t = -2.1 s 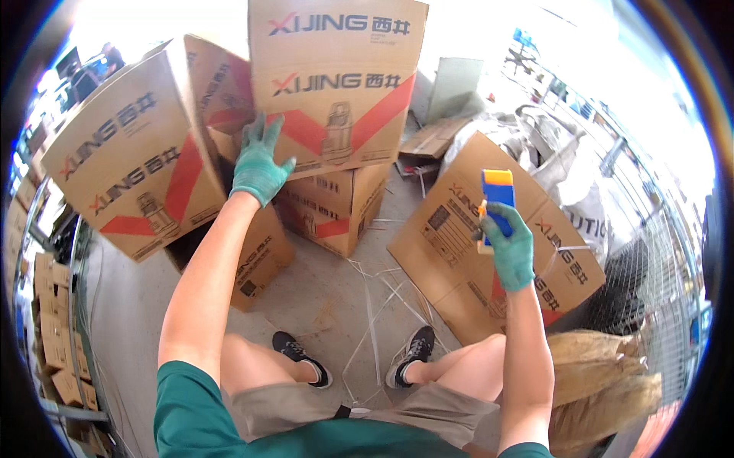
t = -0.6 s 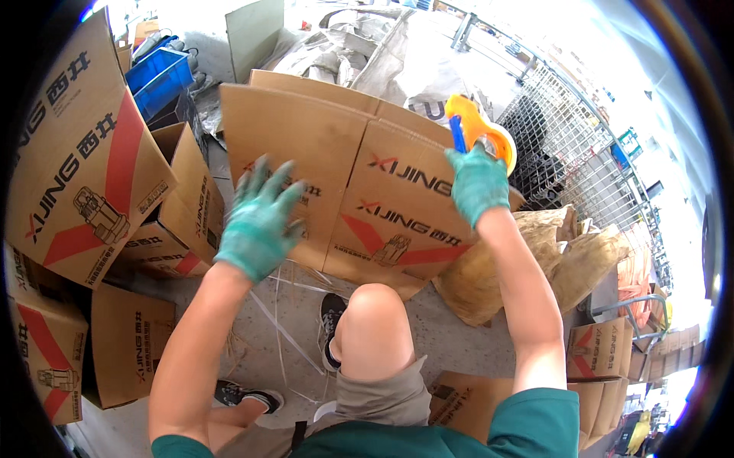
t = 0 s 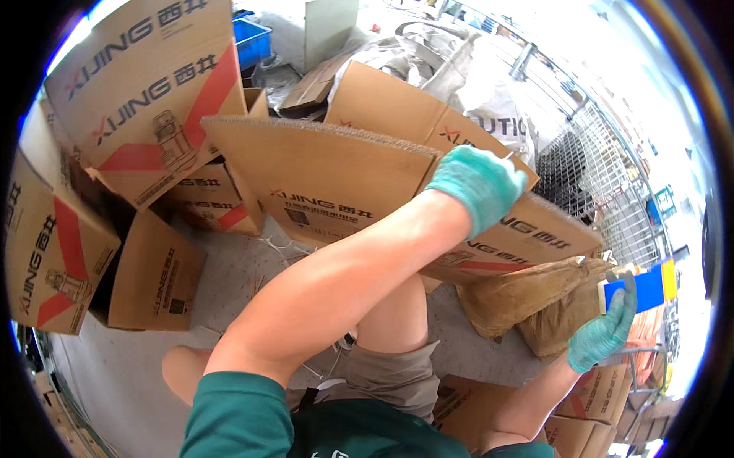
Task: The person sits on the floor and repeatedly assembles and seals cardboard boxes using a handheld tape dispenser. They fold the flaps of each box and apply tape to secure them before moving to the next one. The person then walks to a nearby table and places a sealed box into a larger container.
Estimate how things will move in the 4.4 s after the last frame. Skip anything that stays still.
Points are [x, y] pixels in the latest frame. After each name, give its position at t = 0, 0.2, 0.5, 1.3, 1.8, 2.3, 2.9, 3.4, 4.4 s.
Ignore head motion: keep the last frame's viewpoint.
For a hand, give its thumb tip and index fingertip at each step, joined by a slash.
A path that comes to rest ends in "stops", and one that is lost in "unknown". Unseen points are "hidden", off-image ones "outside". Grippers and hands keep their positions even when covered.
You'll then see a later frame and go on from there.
blue and orange tape dispenser: [640, 290] [618, 273] [581, 220] [298, 134] [272, 157] [295, 164] [319, 165] [308, 249] [263, 171]
XIJING cardboard box: [396, 200] [394, 186] [342, 162] [245, 260] [252, 267] [246, 270] [246, 263] [220, 279] [233, 277]
left hand: [498, 196]/[495, 182] [418, 126]/[405, 92] [108, 217]/[110, 195] [279, 301]/[285, 303] [149, 288]/[151, 278] [146, 278]/[147, 268] [150, 295]/[147, 292] [132, 239]/[121, 250] [162, 232]/[151, 213]
right hand: [620, 288]/[623, 270] [611, 267]/[612, 255] [564, 216]/[573, 204] [357, 199]/[342, 169] [300, 209]/[295, 196] [312, 231]/[303, 207] [329, 228]/[307, 204] [362, 284]/[337, 288] [269, 240]/[265, 226]

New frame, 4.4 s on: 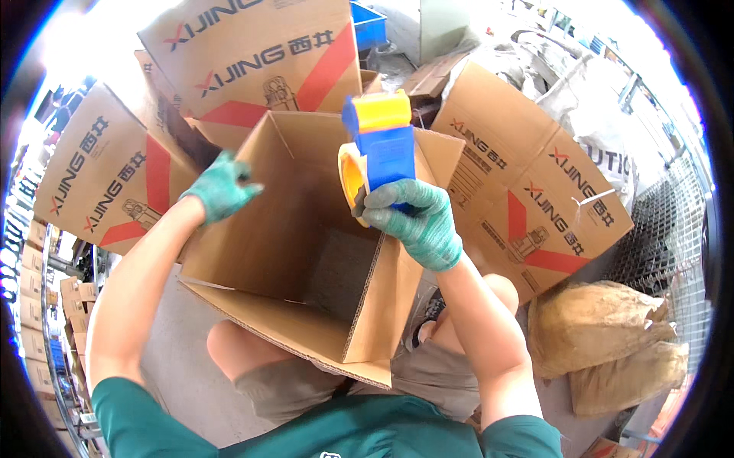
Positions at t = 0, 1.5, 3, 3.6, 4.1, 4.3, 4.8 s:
blue and orange tape dispenser: [377, 151] [450, 112] [497, 215] [401, 233] [404, 251] [403, 249] [388, 247]
XIJING cardboard box: [321, 246] [346, 257] [360, 259] [360, 259] [341, 260] stops
left hand: [259, 187]/[251, 167] [332, 284]/[358, 241] [293, 217]/[288, 194] [295, 222]/[297, 201] [337, 235]/[350, 253] [357, 235]/[374, 251] [244, 205]/[254, 211]
right hand: [369, 221]/[369, 205] [440, 161]/[435, 145] [475, 214]/[475, 206] [412, 234]/[413, 213] [408, 252]/[414, 236] [408, 251]/[412, 237] [394, 255]/[401, 237]

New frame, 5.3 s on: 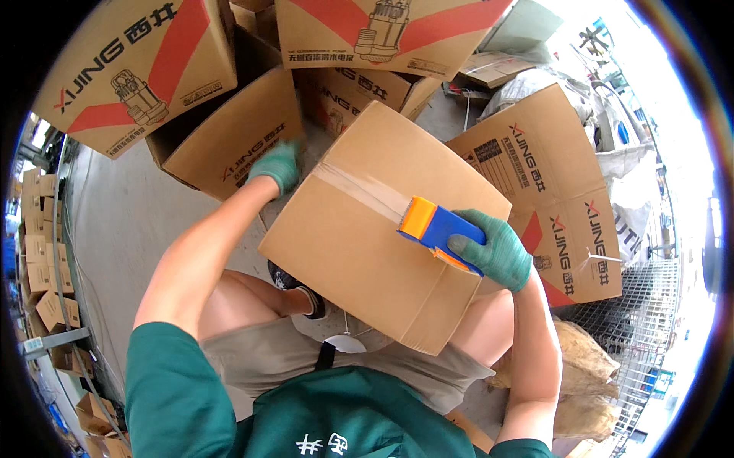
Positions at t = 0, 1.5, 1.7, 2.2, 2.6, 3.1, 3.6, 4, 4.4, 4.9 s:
blue and orange tape dispenser: [440, 232] [497, 286] [496, 287] [501, 282] [473, 265] [438, 246] [407, 229] [456, 199] [644, 203] [628, 195]
XIJING cardboard box: [381, 226] [397, 225] [401, 229] [413, 241] [620, 288] [474, 192] [327, 170] [320, 171] [330, 165] [331, 124]
left hand: [318, 158]/[313, 137] [479, 295]/[489, 276] [417, 219]/[428, 184] [358, 190]/[325, 150] unknown
right hand: [451, 241]/[453, 222] [496, 290]/[502, 275] [504, 286]/[501, 276] [502, 275]/[489, 280] [635, 338]/[629, 330] [530, 265]/[523, 256] [393, 243]/[389, 239] [438, 218]/[435, 209] [623, 217]/[623, 206] [603, 202]/[609, 204]

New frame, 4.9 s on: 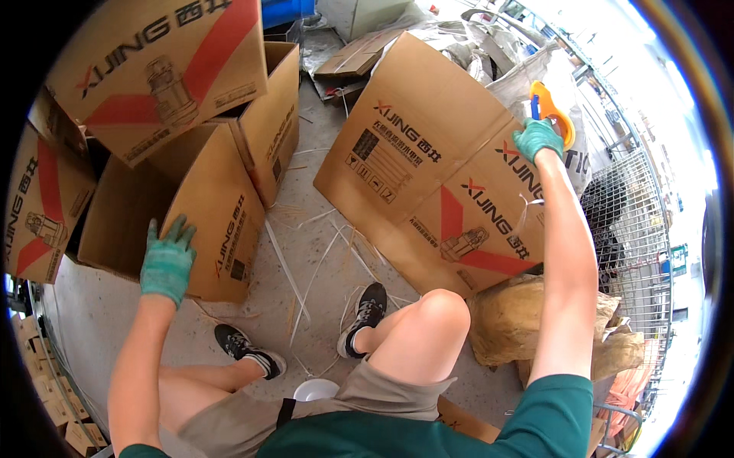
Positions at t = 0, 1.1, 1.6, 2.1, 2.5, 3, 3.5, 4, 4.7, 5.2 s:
blue and orange tape dispenser: [548, 112] hidden [694, 256] [511, 131] [462, 158] [438, 197] [560, 220] [461, 169] [450, 156] [459, 174]
XIJING cardboard box: [174, 215] [147, 238] stops
XIJING cardboard box with white strap: [442, 172] [398, 130] [278, 217] [298, 312] [264, 287] [260, 288] [352, 292] [348, 239] [381, 242] [359, 265]
left hand: [186, 256]/[189, 251] [165, 152]/[183, 133] [88, 199]/[108, 138] [334, 229]/[318, 210] [177, 255]/[182, 251] [136, 315]/[160, 287] [178, 229]/[219, 163] [302, 257]/[322, 195] [371, 332]/[365, 281] [353, 331]/[360, 289]
right hand: [522, 135]/[531, 133] [695, 242]/[688, 222] unknown

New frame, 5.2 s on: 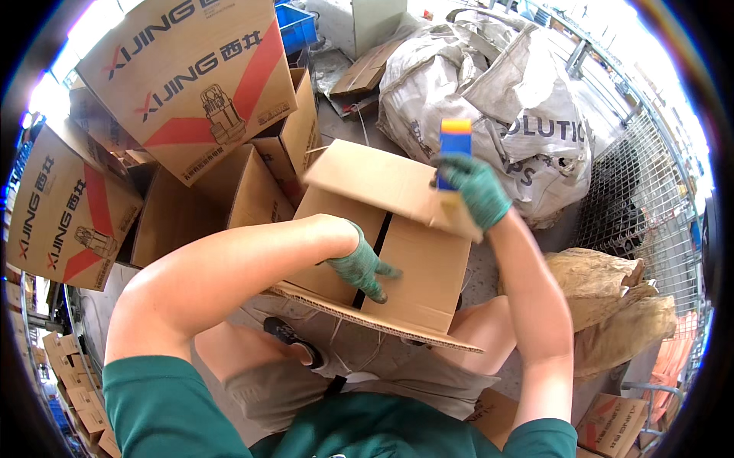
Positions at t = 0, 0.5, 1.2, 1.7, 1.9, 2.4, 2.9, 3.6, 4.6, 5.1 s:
blue and orange tape dispenser: [455, 158] [464, 173] [446, 201] [441, 226] [440, 226] [426, 222] [414, 221] [522, 267] [490, 254] [481, 232]
XIJING cardboard box with white strap: [378, 243] [380, 239] [375, 240] [367, 238] [367, 238] [367, 238] [367, 238] [395, 235] [397, 236] [383, 237]
left hand: [379, 302]/[385, 270] [282, 245]/[291, 218] [329, 204]/[324, 179] [364, 203]/[365, 216] [395, 214]/[409, 233] [262, 180]/[273, 186] [299, 193]/[291, 183] [334, 245]/[359, 208] [474, 266]/[470, 255] [338, 195]/[318, 175]
right hand: [439, 169]/[431, 160] [454, 189]/[443, 181] [464, 196]/[450, 174] [449, 226]/[442, 215] [448, 224]/[442, 214] [433, 222]/[432, 214] [425, 222]/[424, 215] [527, 270]/[527, 260] [481, 256]/[483, 251] [475, 232]/[489, 221]

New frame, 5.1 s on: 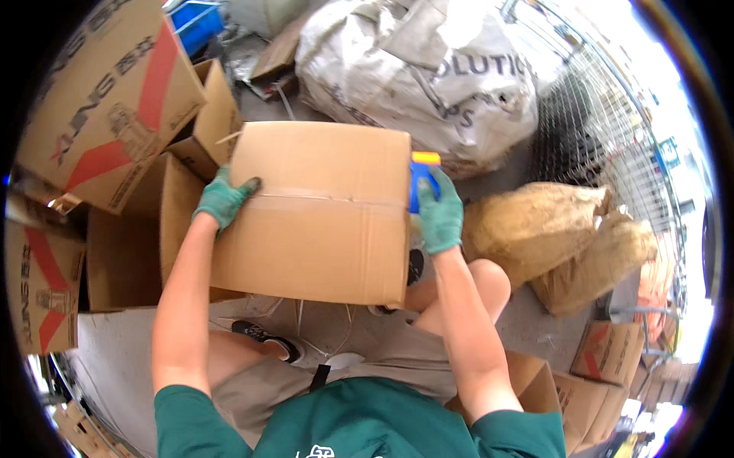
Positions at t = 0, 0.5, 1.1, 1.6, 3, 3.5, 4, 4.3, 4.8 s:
blue and orange tape dispenser: [423, 183] [514, 176] [404, 180] [401, 147] [197, 72] [100, 288] outside outside outside
XIJING cardboard box with white strap: [315, 212] [298, 216] [308, 210] [279, 195] [129, 168] hidden hidden hidden hidden
left hand: [261, 180]/[239, 165] [203, 198]/[176, 155] [201, 232]/[222, 226] [207, 162]/[193, 133] outside [468, 448]/[466, 443] outside outside outside
right hand: [416, 184]/[429, 169] [503, 199]/[506, 177] [395, 187]/[391, 179] [392, 169]/[391, 162] [191, 32]/[200, 52] [93, 279]/[91, 285] outside outside outside

